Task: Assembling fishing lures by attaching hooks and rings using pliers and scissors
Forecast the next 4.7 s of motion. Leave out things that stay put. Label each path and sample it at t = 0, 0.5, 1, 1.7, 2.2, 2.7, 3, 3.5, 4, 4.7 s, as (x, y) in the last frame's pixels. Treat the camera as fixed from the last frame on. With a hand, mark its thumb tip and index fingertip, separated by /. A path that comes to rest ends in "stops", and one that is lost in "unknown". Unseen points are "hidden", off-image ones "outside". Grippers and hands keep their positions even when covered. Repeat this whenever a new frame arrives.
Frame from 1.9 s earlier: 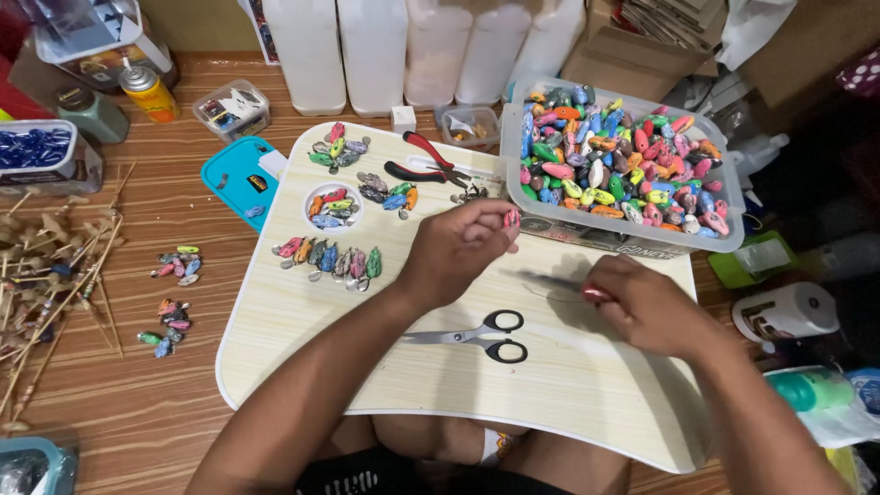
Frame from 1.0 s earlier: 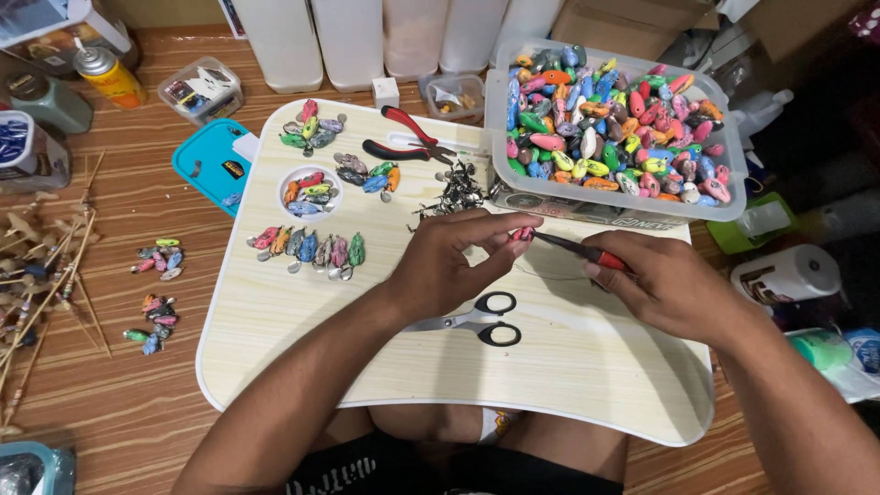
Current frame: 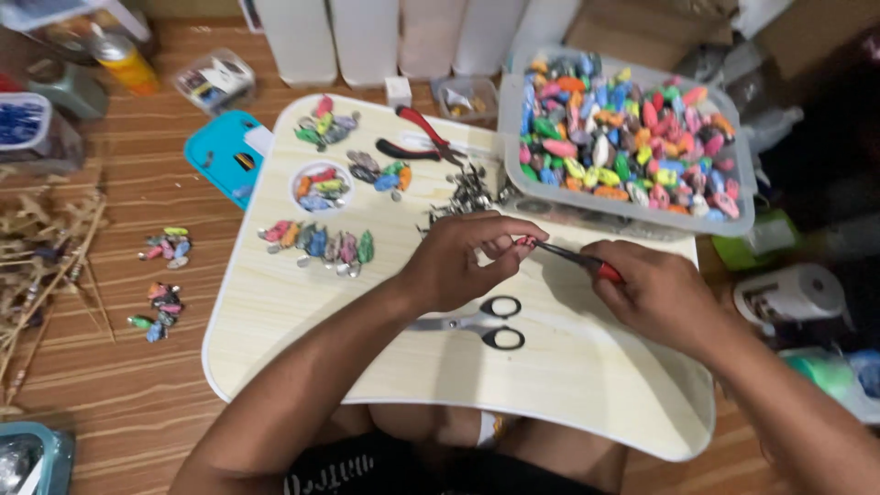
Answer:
red-handled long-nose pliers: (591, 264) (520, 266) stops
pink frog lure body: (525, 242) (528, 224) (524, 235) (527, 256) (531, 253) (530, 253) (534, 251) (528, 246) (527, 248) (522, 236)
left hand: (521, 254)/(540, 235) (513, 223)/(520, 210) (519, 249)/(531, 229) (519, 264)/(534, 249) (518, 255)/(538, 233) (518, 254)/(538, 229) (518, 251)/(537, 227) (509, 234)/(531, 219) (514, 242)/(527, 225) (505, 231)/(519, 216)
right hand: (600, 285)/(588, 266) (522, 280)/(519, 251) (536, 265)/(542, 237) (527, 277)/(540, 257) (524, 278)/(547, 260) (524, 279)/(547, 268) (523, 277)/(548, 272) (521, 274)/(548, 270) (521, 270)/(545, 266) (512, 272)/(525, 249)

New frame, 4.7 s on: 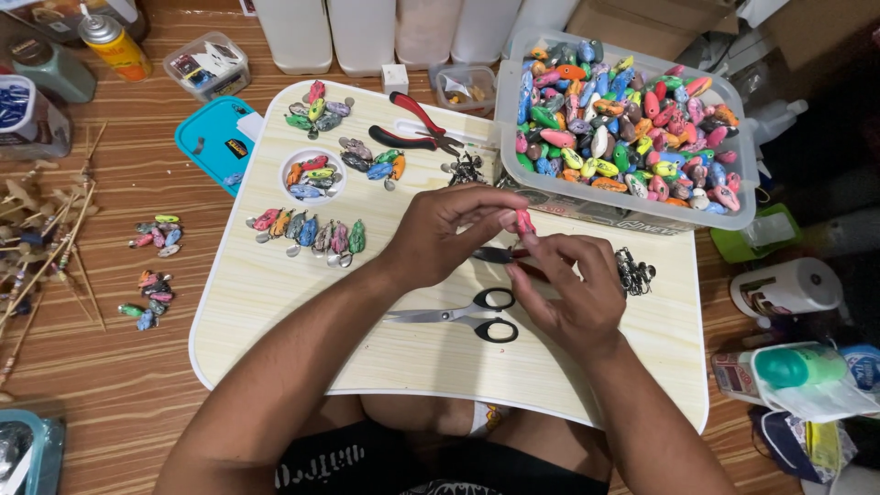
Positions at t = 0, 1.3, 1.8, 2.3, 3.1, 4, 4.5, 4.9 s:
red-handled long-nose pliers: (512, 257) (512, 257) (512, 257) (512, 257) (512, 257) (512, 257) (516, 261) (518, 275)
pink frog lure body: (524, 223) (510, 216) (505, 211) (517, 214) (506, 229) stops
dark metal hook with spinner: hidden hidden hidden hidden hidden (540, 262) (504, 200) (504, 200)
left hand: (505, 217)/(521, 201) (481, 187)/(512, 191) (483, 188)/(509, 184) (498, 243)/(522, 199) (495, 212)/(500, 195) (532, 255)/(549, 240) (498, 200)/(506, 184) (496, 202)/(501, 182)
right hand: (512, 260)/(527, 236) (553, 273)/(548, 243) (544, 295)/(542, 253) (634, 251)/(630, 229) (616, 286)/(624, 286) (554, 262)/(557, 261) (535, 281)/(530, 258) (543, 271)/(536, 261)

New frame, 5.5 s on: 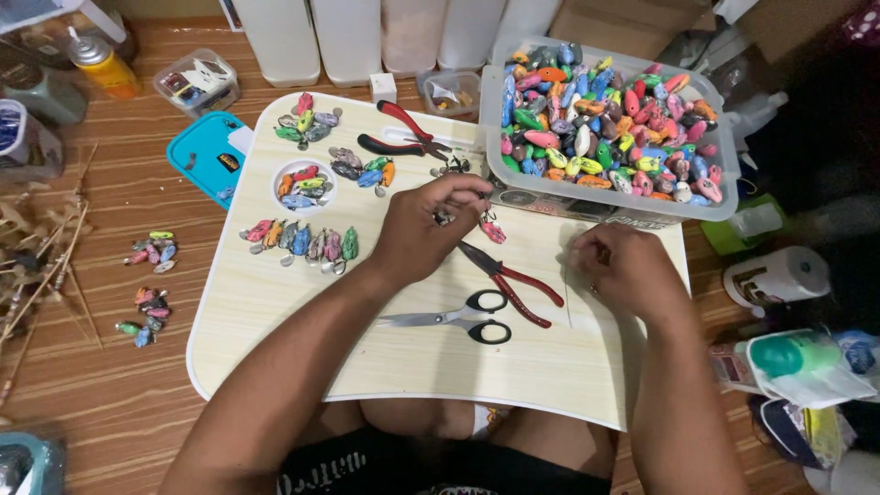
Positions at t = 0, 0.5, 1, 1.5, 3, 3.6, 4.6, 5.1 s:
dark metal hook with spinner: (488, 210) (484, 220) (486, 208) (488, 221) (513, 250) (524, 250) (528, 248) (530, 222)
thin wire strand: (567, 292) (542, 231) (508, 226) (533, 224) hidden hidden hidden hidden
left hand: (480, 208)/(488, 188) (482, 209)/(488, 197) (485, 212)/(487, 186) (491, 215)/(495, 192) (507, 258)/(518, 206) (507, 237)/(508, 240) (521, 257)/(525, 244) (486, 158)/(497, 128)
right hand: (586, 268)/(579, 254) (550, 262)/(545, 237) (516, 248)/(519, 248) (618, 230)/(611, 224) (530, 255)/(521, 244) (542, 247)/(537, 240) (536, 254)/(535, 244) (559, 232)/(559, 221)

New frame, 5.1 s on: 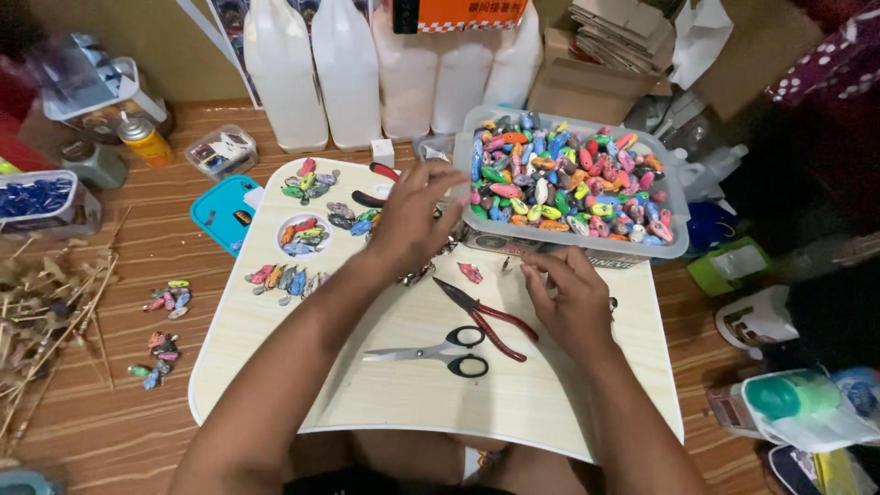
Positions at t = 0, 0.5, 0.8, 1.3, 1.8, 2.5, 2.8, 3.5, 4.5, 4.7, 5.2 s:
black-handled scissors: (437, 352) (437, 352) (440, 350) (450, 342) (559, 277) (503, 249) (541, 260) (545, 243) (499, 250) stops
blue frog lure body: hidden (494, 150) (484, 152) (456, 213) (449, 231) (482, 271) (490, 278) (469, 258) (476, 270) (474, 265) (474, 260)
left hand: (460, 204)/(469, 179) (493, 176)/(490, 162) (480, 174)/(475, 155) (459, 228)/(453, 184) (447, 254)/(447, 209) (479, 291)/(487, 257) (480, 296)/(491, 257) (465, 284)/(473, 235) (466, 271)/(474, 251) (463, 260)/(470, 240) (462, 263)/(469, 242)
right hand: (527, 268)/(526, 258) (523, 289)/(514, 281) (473, 367)/(474, 341) (477, 355)/(474, 332) (537, 293)/(547, 269) (493, 282)/(519, 248) (503, 281)/(526, 251) (520, 270)/(542, 246) (482, 280)/(513, 251) stops

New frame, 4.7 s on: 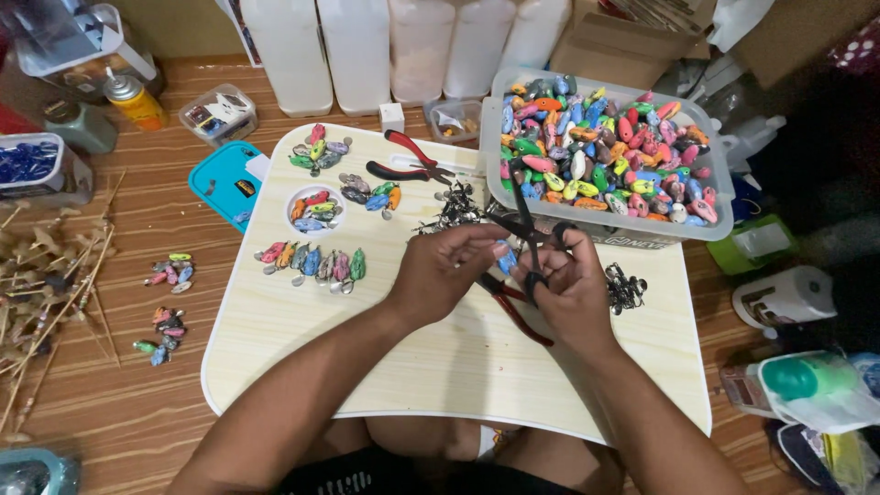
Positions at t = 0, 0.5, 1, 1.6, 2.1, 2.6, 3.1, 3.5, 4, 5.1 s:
black-handled scissors: (529, 234) (528, 234) (548, 238) (553, 251) (490, 288) stops
blue frog lure body: (506, 258) (506, 253) (505, 255) (461, 205) (450, 208) (445, 205) (445, 207) (447, 209) (448, 210) (441, 210)
left hand: (497, 255)/(504, 232) (497, 259)/(504, 235) (489, 249)/(496, 227) (458, 216)/(450, 189) (435, 209)/(451, 185) stops
right hand: (512, 271)/(546, 239) (516, 273)/(550, 241) (516, 271)/(545, 245) (531, 303)/(523, 301) (500, 328)/(496, 349) (495, 327)/(492, 346) (488, 327)/(492, 337) (490, 327)/(490, 332) (488, 324)/(489, 333) (494, 326)/(498, 336)

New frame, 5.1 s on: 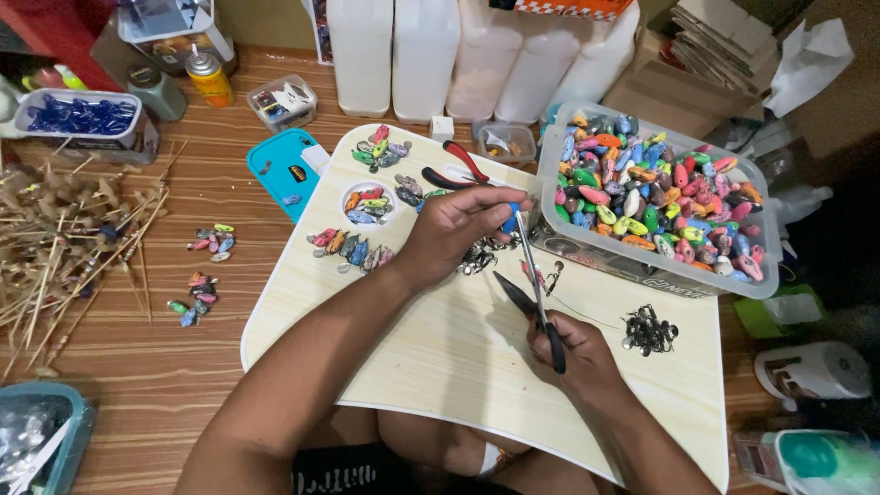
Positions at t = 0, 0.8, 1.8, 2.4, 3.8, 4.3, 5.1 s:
black-handled scissors: (539, 300) (540, 300) (563, 291) (558, 289) (553, 292) (556, 290) (503, 332)
blue frog lure body: (512, 217) (516, 212) (526, 250) (533, 262) (532, 270) (531, 262) (512, 221)
left hand: (503, 215)/(522, 199) (505, 219)/(522, 181) (521, 245)/(532, 227) (530, 260)/(535, 239) (530, 253)/(531, 237) (526, 249)/(527, 232) (524, 236)/(519, 205)
right hand: (532, 340)/(534, 351) (551, 347)/(540, 361) (561, 335)/(599, 323) (558, 327)/(594, 324) (546, 332)/(581, 339) (553, 332)/(583, 341) (525, 368)/(546, 345)

